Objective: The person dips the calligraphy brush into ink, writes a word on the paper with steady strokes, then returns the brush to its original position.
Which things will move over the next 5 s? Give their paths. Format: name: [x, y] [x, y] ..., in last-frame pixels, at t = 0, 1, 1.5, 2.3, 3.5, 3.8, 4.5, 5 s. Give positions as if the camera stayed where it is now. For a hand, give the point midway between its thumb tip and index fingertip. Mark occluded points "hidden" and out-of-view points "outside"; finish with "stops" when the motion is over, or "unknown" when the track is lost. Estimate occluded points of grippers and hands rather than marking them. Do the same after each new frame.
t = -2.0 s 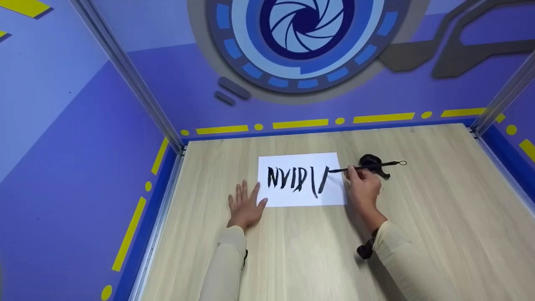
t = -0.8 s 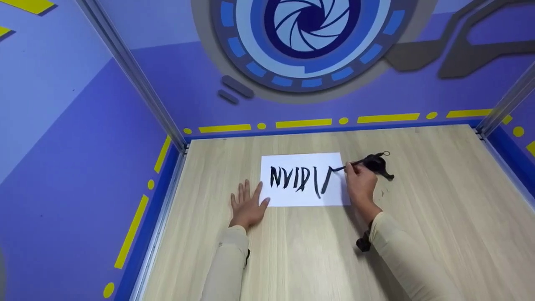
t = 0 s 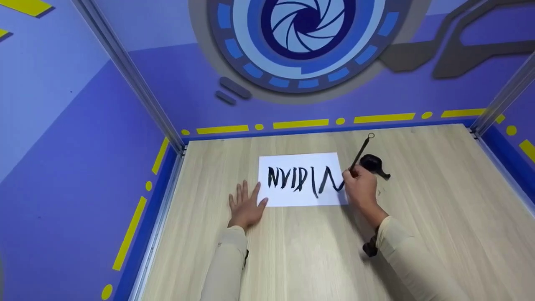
dark calligraphy brush: [354, 164] [367, 163] [368, 165] [355, 173] [345, 190] [344, 194] [361, 185] [365, 184]
right hand: [348, 177] [358, 173] [359, 174] [345, 176] [340, 190] [337, 192] [348, 182] [351, 182]

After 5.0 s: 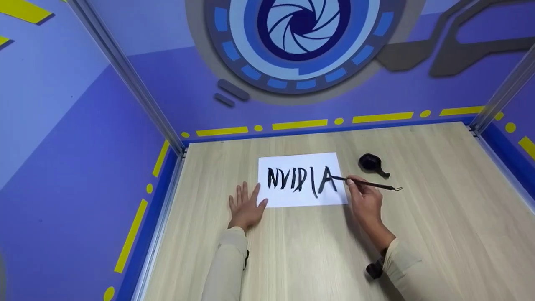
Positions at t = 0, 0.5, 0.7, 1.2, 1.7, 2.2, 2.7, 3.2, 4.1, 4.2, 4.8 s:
dark calligraphy brush: [364, 183] [370, 179] [372, 178] [381, 172] [399, 160] [400, 155] [397, 159] [394, 161] stops
right hand: [350, 181] [356, 181] [358, 182] [368, 180] [391, 169] [396, 161] [394, 165] stops

